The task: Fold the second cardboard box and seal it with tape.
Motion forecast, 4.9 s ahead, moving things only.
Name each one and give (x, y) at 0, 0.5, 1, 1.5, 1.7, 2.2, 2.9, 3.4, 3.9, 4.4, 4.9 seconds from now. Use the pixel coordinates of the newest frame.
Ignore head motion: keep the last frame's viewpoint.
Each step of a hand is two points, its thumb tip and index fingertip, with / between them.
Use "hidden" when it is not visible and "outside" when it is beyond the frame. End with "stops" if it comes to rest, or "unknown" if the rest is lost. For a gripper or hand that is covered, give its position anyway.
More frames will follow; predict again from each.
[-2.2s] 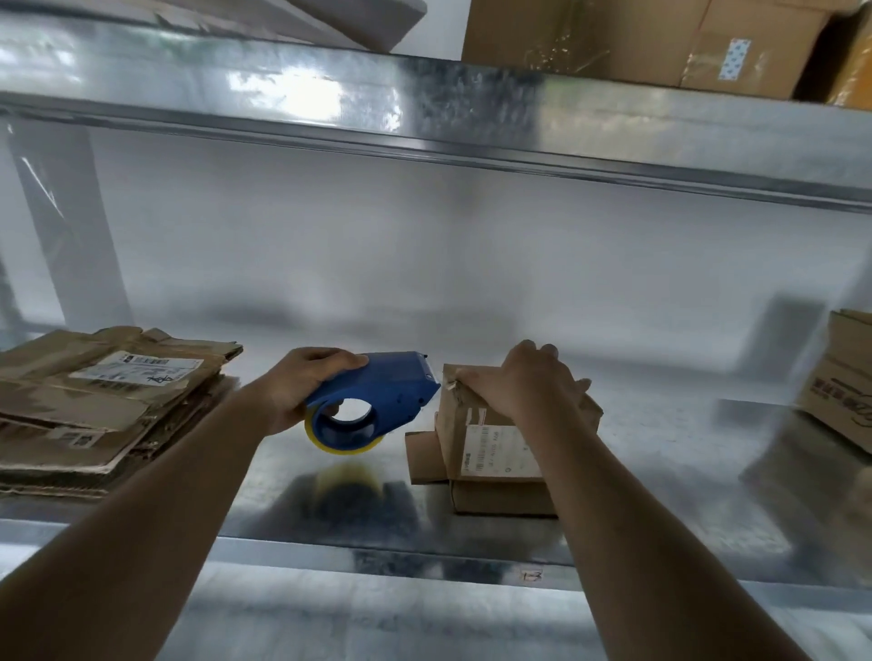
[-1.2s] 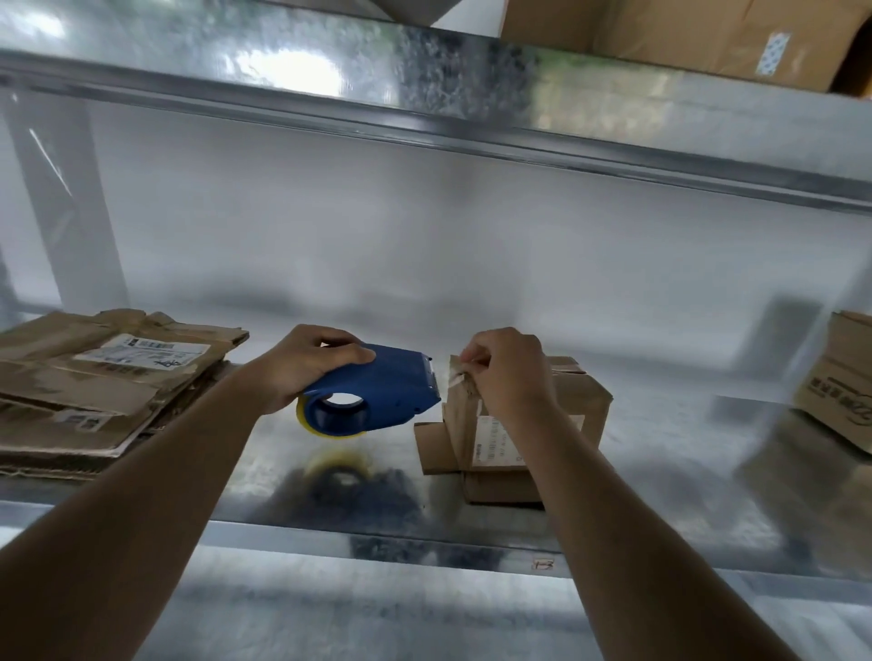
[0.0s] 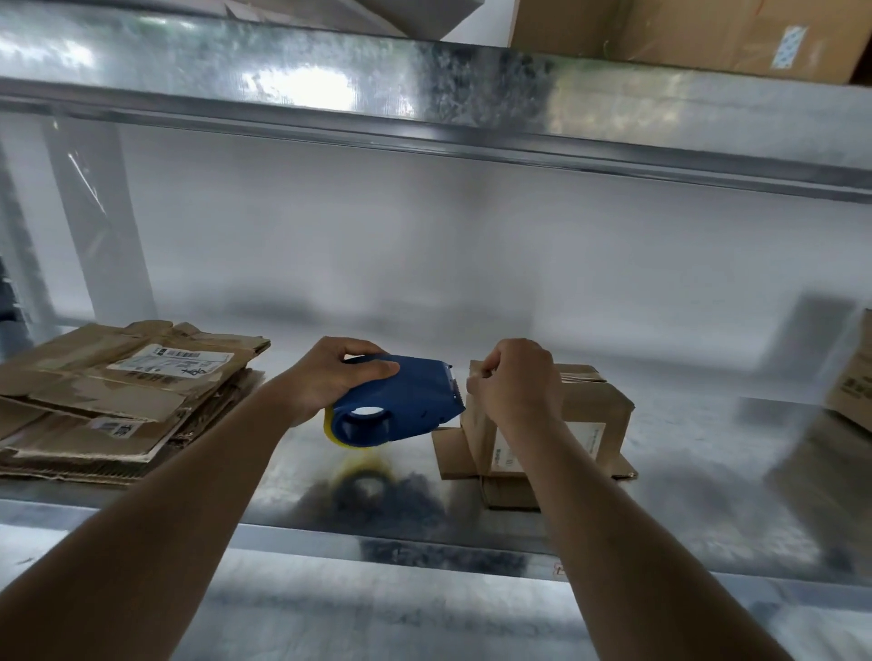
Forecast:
blue tape dispenser: (394, 398) (396, 395) (389, 412) (393, 373) (405, 374) (405, 346) (461, 344) (478, 338) (475, 323) (480, 335) (468, 344)
small brown cardboard box: (548, 429) (550, 432) (557, 428) (557, 425) (559, 425) (523, 417) (555, 430) stops
left hand: (395, 365)/(396, 366) (409, 358)/(405, 357) (414, 384)/(406, 384) (400, 359)/(404, 349) (410, 362)/(415, 351) (398, 332)/(404, 310) (437, 335)/(448, 293) (449, 331)/(458, 287) (446, 316)/(459, 281) (459, 325)/(465, 288) (447, 332)/(463, 294)
right hand: (476, 374)/(486, 369) (475, 377)/(483, 365) (474, 379)/(484, 360) (475, 373)/(495, 348) (484, 372)/(495, 361) (521, 385)/(500, 361) (555, 337)/(521, 327) (555, 353)/(537, 335) (578, 345)/(556, 314) (554, 351)/(554, 329) (619, 362)/(612, 358)

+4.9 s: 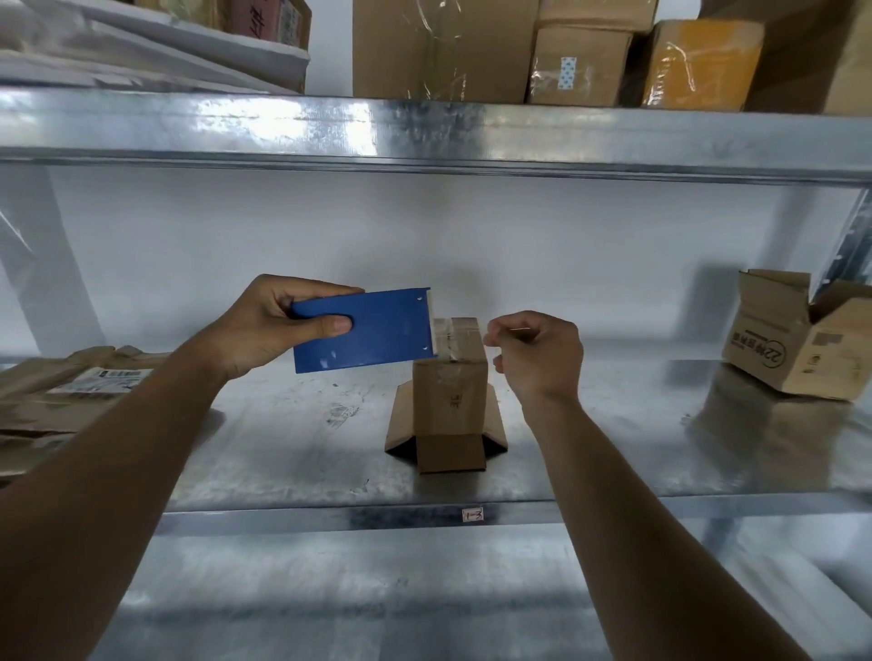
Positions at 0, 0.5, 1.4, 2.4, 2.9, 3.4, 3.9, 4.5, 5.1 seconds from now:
blue tape dispenser: (362, 330) (336, 346) (345, 353) (349, 358) (344, 362) (347, 365) (338, 366) (325, 364) (349, 361)
small brown cardboard box: (450, 395) (450, 395) (450, 395) (439, 388) (428, 381) (429, 385) stops
left hand: (341, 321)/(356, 289) (315, 336)/(333, 305) (331, 346)/(346, 320) (333, 350)/(350, 323) (329, 354)/(345, 327) (330, 359)/(345, 333) (319, 360)/(337, 335) (313, 359)/(330, 334) (344, 358)/(352, 333)
right hand: (497, 333)/(486, 329) (509, 347)/(494, 348) (493, 357)/(490, 360) (459, 371)/(450, 359) (432, 360)/(427, 334) (421, 377)/(419, 357) (423, 377)/(420, 357) (414, 369)/(418, 355) (402, 366)/(419, 372)

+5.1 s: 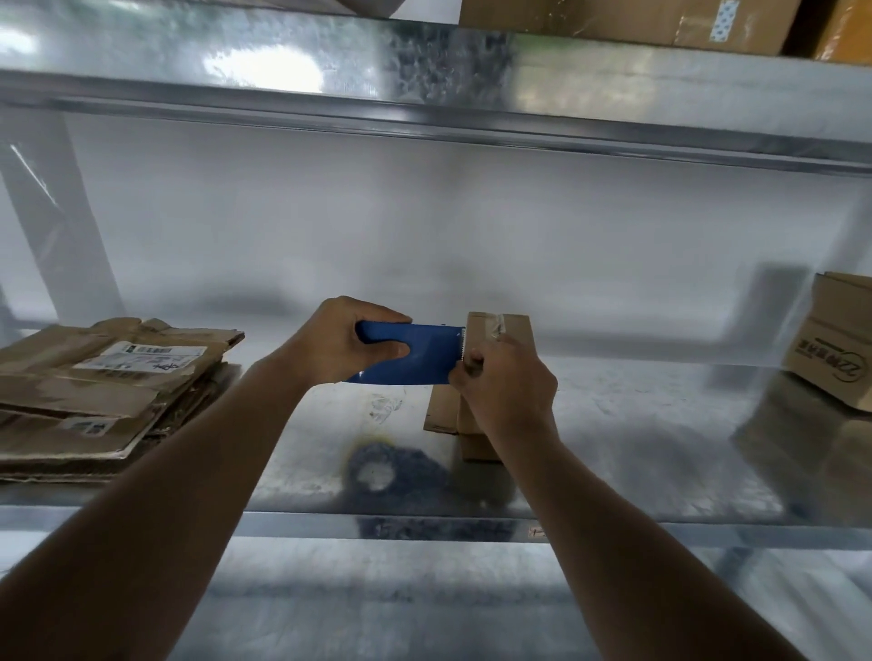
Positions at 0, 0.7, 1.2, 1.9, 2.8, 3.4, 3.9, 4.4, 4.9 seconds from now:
blue tape dispenser: (405, 353) (398, 338) (401, 332) (395, 328) (382, 334) (413, 341) (420, 331) (397, 326) (384, 319)
small brown cardboard box: (488, 387) (488, 380) (496, 380) (511, 388) (504, 392) stops
left hand: (400, 349)/(410, 322) (384, 336)/(390, 306) (385, 328)/(392, 297) (371, 331)/(386, 292) (355, 338)/(368, 302) (388, 340)/(396, 299) (397, 327)/(404, 285) (372, 323)/(391, 289) (364, 313)/(382, 284)
right hand: (460, 360)/(477, 368) (490, 345)/(495, 345) (495, 356)/(506, 349) (547, 367)/(538, 336) (509, 366)/(498, 344) (481, 345)/(467, 342) (491, 322)/(488, 328) (583, 342)/(569, 341) (534, 351)/(545, 359)

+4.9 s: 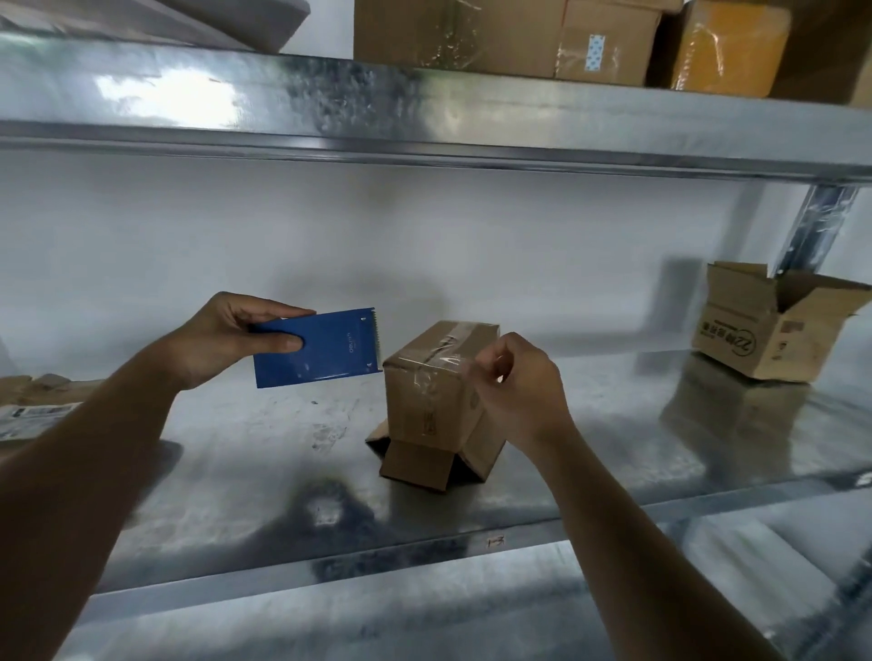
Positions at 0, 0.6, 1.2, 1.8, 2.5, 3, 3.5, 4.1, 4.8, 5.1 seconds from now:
blue tape dispenser: (316, 348) (329, 351) (314, 355) (317, 358) (332, 364) (326, 371) (352, 378) (337, 389) (339, 388) (327, 395)
small brown cardboard box: (440, 403) (443, 409) (442, 407) (443, 403) (443, 394) (444, 400) (461, 414) stops
left hand: (293, 344)/(310, 312) (301, 347)/(324, 316) (287, 352)/(306, 319) (290, 355)/(310, 322) (313, 360)/(330, 328) (306, 365)/(323, 330) (332, 372)/(350, 339) (319, 382)/(335, 349) (321, 382)/(335, 346) (306, 391)/(324, 357)
right hand: (469, 363)/(480, 370) (499, 343)/(510, 360) (485, 358)/(496, 368) (485, 365)/(487, 373) (474, 354)/(453, 332) (459, 380)/(447, 358) (462, 393)/(453, 370) (437, 396)/(435, 373) stops

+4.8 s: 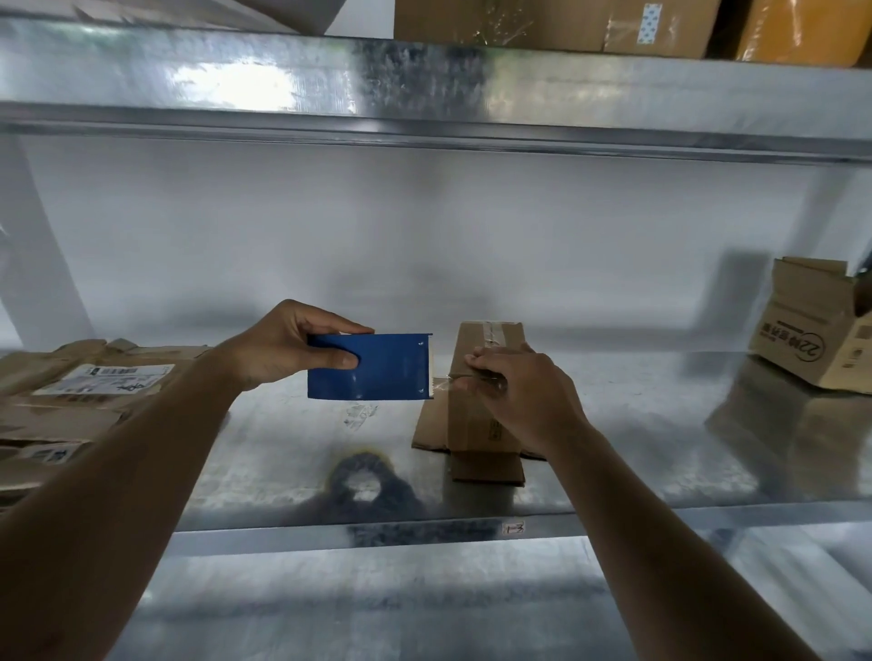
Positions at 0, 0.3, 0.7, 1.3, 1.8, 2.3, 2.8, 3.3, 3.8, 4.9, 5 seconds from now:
blue tape dispenser: (369, 367) (358, 373) (362, 368) (368, 383) (338, 379) (377, 364) (388, 356) (384, 364) (390, 395) (365, 408) (365, 408)
left hand: (351, 359)/(368, 326) (339, 368)/(358, 336) (343, 365)/(363, 333) (365, 371)/(381, 344) (335, 385)/(346, 340) (378, 371)/(388, 331) (389, 362)/(388, 327) (385, 374)/(380, 335) (394, 398)/(387, 360) (469, 371)/(474, 360) (469, 371)/(474, 359)
right hand: (459, 378)/(467, 356) (460, 377)/(463, 358) (463, 374)/(466, 357) (451, 380)/(467, 354) (450, 380)/(466, 355) (441, 374)/(466, 364) (436, 372)/(459, 373) (447, 367)/(476, 346) (471, 353)/(480, 346) (537, 382)/(543, 360) (543, 383)/(549, 359)

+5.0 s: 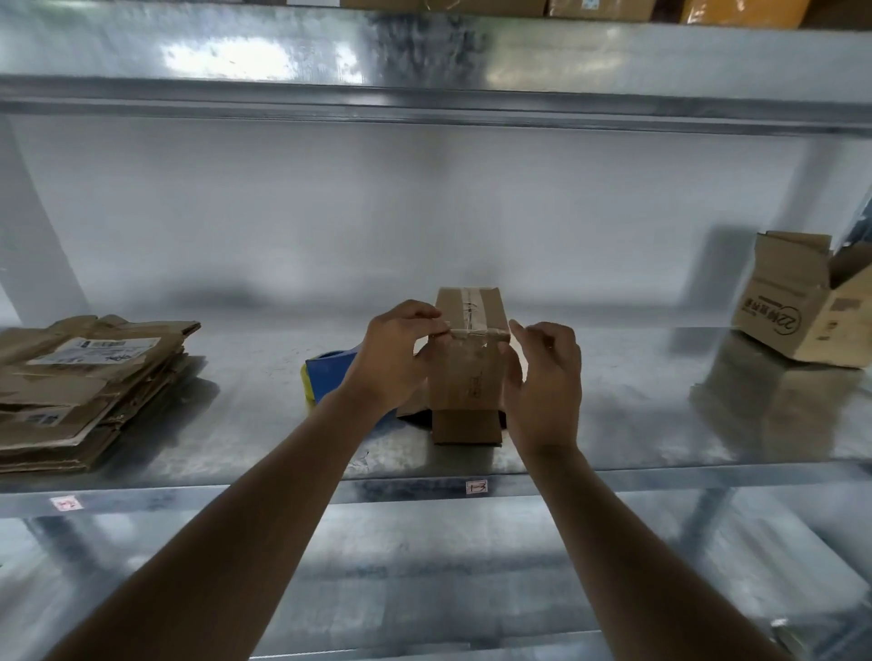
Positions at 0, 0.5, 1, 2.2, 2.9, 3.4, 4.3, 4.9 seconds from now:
left hand: (438, 340)/(443, 329) (443, 350)/(450, 333) (446, 343)/(448, 305) (452, 345)/(466, 323) (442, 347)/(445, 323) (423, 349)/(440, 325) (449, 308)/(448, 287) (459, 332)/(463, 314)
right hand: (508, 351)/(514, 328) (515, 348)/(513, 332) (516, 351)/(516, 331) (505, 344)/(503, 334) (505, 345)/(503, 316) (511, 349)/(510, 323) (502, 306)/(495, 291) (475, 311)/(465, 314)

